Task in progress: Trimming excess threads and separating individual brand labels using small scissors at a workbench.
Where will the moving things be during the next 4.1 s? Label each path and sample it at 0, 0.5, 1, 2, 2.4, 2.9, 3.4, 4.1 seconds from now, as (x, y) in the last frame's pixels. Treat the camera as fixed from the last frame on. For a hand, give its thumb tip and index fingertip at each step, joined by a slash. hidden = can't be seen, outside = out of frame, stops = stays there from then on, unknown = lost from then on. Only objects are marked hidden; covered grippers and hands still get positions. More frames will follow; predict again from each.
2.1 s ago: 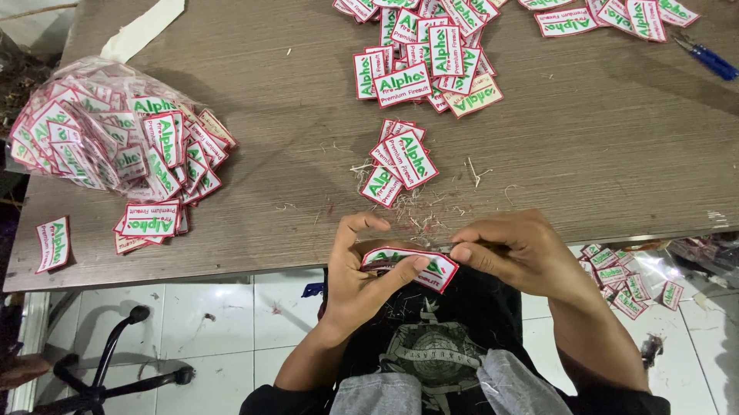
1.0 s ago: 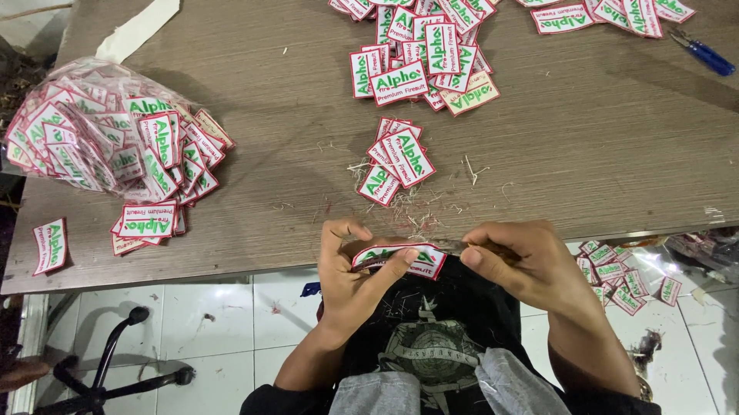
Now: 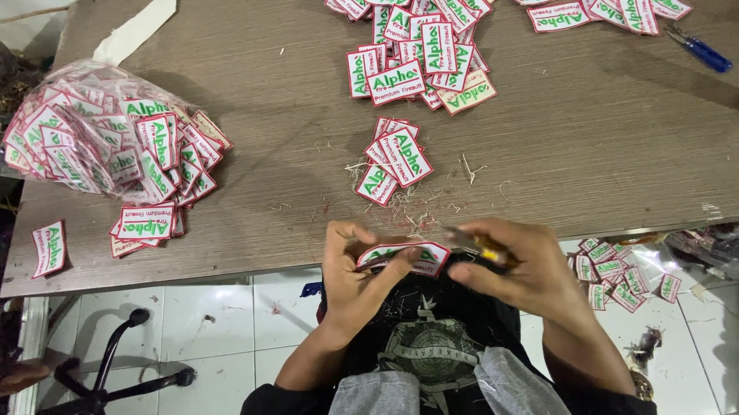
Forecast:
yellow-handled thread snips: (480, 246) (451, 229) (451, 238) (465, 245) (475, 226) (463, 214) (481, 229) (458, 234)
red-bordered Alpha label: (404, 257) (434, 266) (431, 271) (422, 261) (424, 240) (431, 203) (420, 231) (404, 246)
left hand: (410, 255)/(370, 238) (404, 252)/(399, 242) (406, 244)/(403, 239) (387, 224)/(395, 226) (409, 243)/(402, 225) (432, 267)/(426, 233) (385, 233)/(395, 226) (390, 239)/(394, 229)
right hand: (452, 267)/(458, 239) (459, 227)/(449, 251) (450, 248)/(446, 258) (446, 254)/(453, 264) (442, 235)/(445, 238) (439, 226)/(442, 233) (443, 232)/(451, 229) (445, 234)/(435, 223)

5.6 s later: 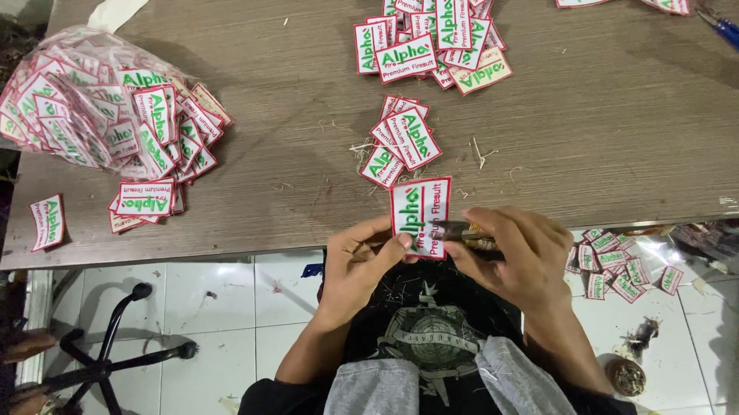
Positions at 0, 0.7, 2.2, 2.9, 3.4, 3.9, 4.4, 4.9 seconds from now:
yellow-handled thread snips: (464, 234) (460, 242) (466, 221) (470, 251) (466, 233) (488, 119) (406, 124) (392, 142)
red-bordered Alpha label: (420, 218) (427, 220) (418, 220) (431, 238) (430, 254) (460, 64) (471, 66) (471, 66)
red-bordered Alpha label: (413, 138) (413, 138) (413, 138) (413, 138) (413, 138) (413, 138) (359, 151) (366, 159)
small stack of Alpha labels: (390, 144) (390, 144) (390, 144) (390, 144) (390, 144) (390, 144) (340, 150) (338, 162)
left hand: (415, 238)/(414, 216) (418, 243)/(410, 207) (409, 242)/(397, 206) (412, 247)/(411, 221) (398, 241)/(404, 249) (357, 186)/(359, 164) (375, 201)/(361, 167) (335, 178)/(318, 149)
right hand: (448, 236)/(466, 209) (444, 239)/(458, 225) (466, 230)/(474, 211) (438, 243)/(448, 233) (442, 242)/(440, 224) (447, 134)/(453, 148) (378, 152)/(406, 135) (374, 161)/(388, 156)

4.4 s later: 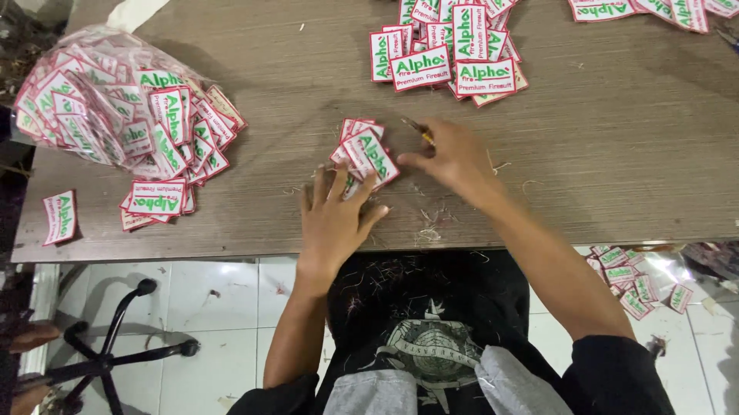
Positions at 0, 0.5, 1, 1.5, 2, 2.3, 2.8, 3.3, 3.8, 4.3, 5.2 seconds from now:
yellow-handled thread snips: (421, 133) (406, 150) (435, 204) (492, 204) (500, 196) (491, 206) (491, 205) (512, 197) (488, 240) (478, 237) (461, 233)
red-bordered Alpha label: (373, 157) (380, 166) (406, 206) (413, 201) (443, 189) (437, 197) (437, 197) (452, 189) (429, 254) (424, 260) (424, 259)
small stack of Alpha labels: (354, 156) (353, 168) (368, 168) stops
left hand: (387, 208)/(374, 174) (349, 184)/(334, 154) (400, 206)/(398, 218) (408, 200)/(410, 193) (354, 196)/(353, 171) (414, 219)/(413, 216) (419, 228)/(421, 218) (397, 222)/(390, 179) (430, 242)/(430, 238) (420, 234)/(425, 237) (418, 227)/(421, 223)
right hand: (392, 159)/(420, 143) (388, 168)/(401, 164) (408, 196)/(405, 185) (441, 216)/(455, 195) (468, 190)/(468, 205) (460, 200)/(463, 212) (459, 196)/(458, 212) (477, 189)/(472, 212) (438, 246)/(448, 215) (473, 228)/(459, 226) (441, 233)/(432, 237)

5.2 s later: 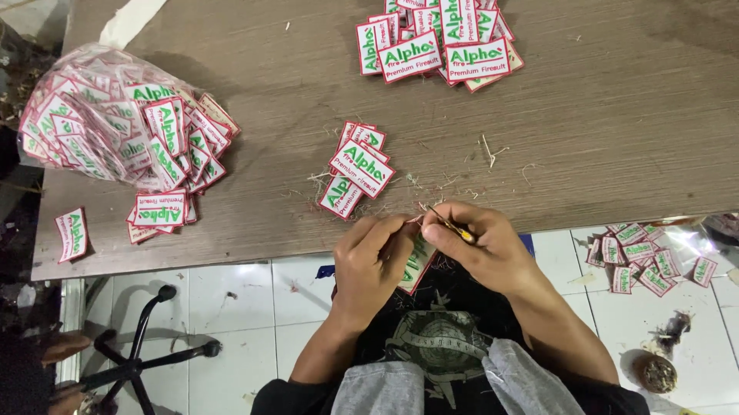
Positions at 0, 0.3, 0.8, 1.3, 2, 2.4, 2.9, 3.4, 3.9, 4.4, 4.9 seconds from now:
yellow-handled thread snips: (453, 227) (464, 235) (444, 228) (474, 220) (439, 237) (472, 240) (514, 245) (473, 249) (463, 247) (453, 236) (481, 245)
red-bordered Alpha label: (417, 256) (420, 256) (420, 276) (420, 275) (423, 264) (425, 266) (420, 264) (415, 263) (413, 269) (425, 271) (417, 267)
left hand: (408, 224)/(410, 220) (417, 222)/(420, 219) (419, 237)/(429, 239) (419, 239)/(427, 237) (416, 241)/(423, 236) (423, 244)/(423, 243) (407, 234)/(411, 230) (404, 235)/(401, 208) (402, 239)/(405, 208) (418, 242)/(413, 201) (428, 255)/(420, 215)
right hand: (432, 228)/(424, 233) (432, 239)/(433, 216) (446, 229)/(450, 213) (442, 263)/(447, 212) (446, 240)/(447, 254) (450, 236)/(447, 253) (471, 231)/(464, 232) (461, 253)/(481, 240) (450, 249)/(476, 241) (428, 240)/(435, 221) (442, 240)/(444, 230)

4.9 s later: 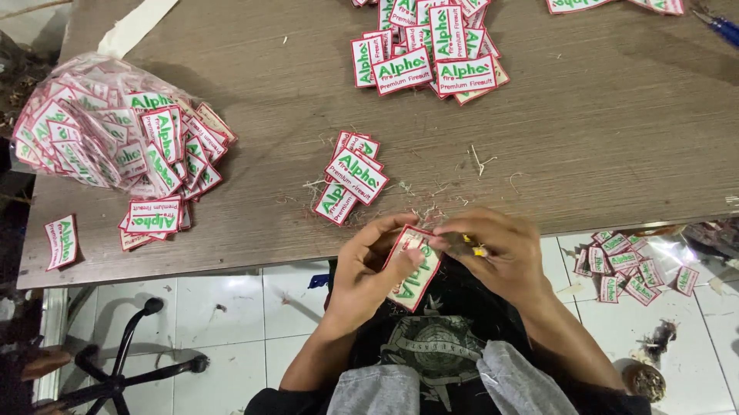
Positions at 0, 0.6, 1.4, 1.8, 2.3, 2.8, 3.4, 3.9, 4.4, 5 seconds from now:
yellow-handled thread snips: (472, 244) (497, 217) (453, 247) (455, 249) (447, 249) (540, 221) (479, 237) (456, 238) (441, 236) (440, 243)
red-bordered Alpha label: (412, 266) (401, 264) (404, 273) (404, 273) (406, 276) (406, 266) (429, 249) (422, 248) (421, 256) (423, 261)
left hand: (422, 254)/(414, 217) (404, 237)/(403, 222) (399, 249)/(399, 231) (403, 249)/(403, 225) (410, 254)/(407, 222) (406, 247)/(405, 230) (395, 231)/(399, 207) (406, 240)/(411, 234) (405, 238)/(413, 236) (409, 243)/(416, 238)
right hand: (435, 241)/(438, 230) (490, 213)/(489, 202) (454, 252)/(472, 245) (452, 254)/(472, 246) (445, 254)/(461, 246) (557, 260)/(509, 202) (439, 232)/(448, 258) (441, 239)/(462, 226) (441, 245)/(453, 232) (444, 247)/(450, 240)

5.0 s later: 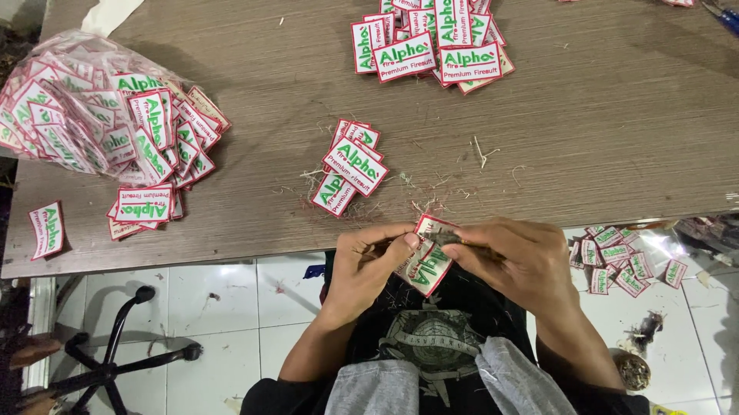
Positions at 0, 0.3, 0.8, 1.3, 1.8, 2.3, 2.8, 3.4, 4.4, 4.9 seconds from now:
yellow-handled thread snips: (446, 236) (474, 234) (489, 215) (459, 239) (459, 240) (549, 180) (498, 216) (517, 206) (513, 210) (469, 236)
red-bordered Alpha label: (427, 255) (418, 249) (424, 216) (411, 216) (417, 225) (423, 233) (430, 227) (440, 224) (445, 212) (428, 228)
left hand: (413, 236)/(420, 231) (438, 257)/(426, 229) (426, 240)/(428, 223) (415, 234)/(408, 212) (417, 239)/(405, 204) (420, 242)/(410, 214) (425, 237)/(416, 216) (428, 235)/(420, 217) (381, 214)/(382, 182) (402, 230)/(407, 215)
right hand: (450, 241)/(456, 234) (449, 240)/(453, 240) (468, 210)/(467, 210) (442, 242)/(462, 230) (442, 244)/(460, 232) (511, 180)/(502, 184) (465, 197)/(464, 203) (462, 207)/(471, 199) (479, 205)/(486, 231) (445, 235)/(459, 213)

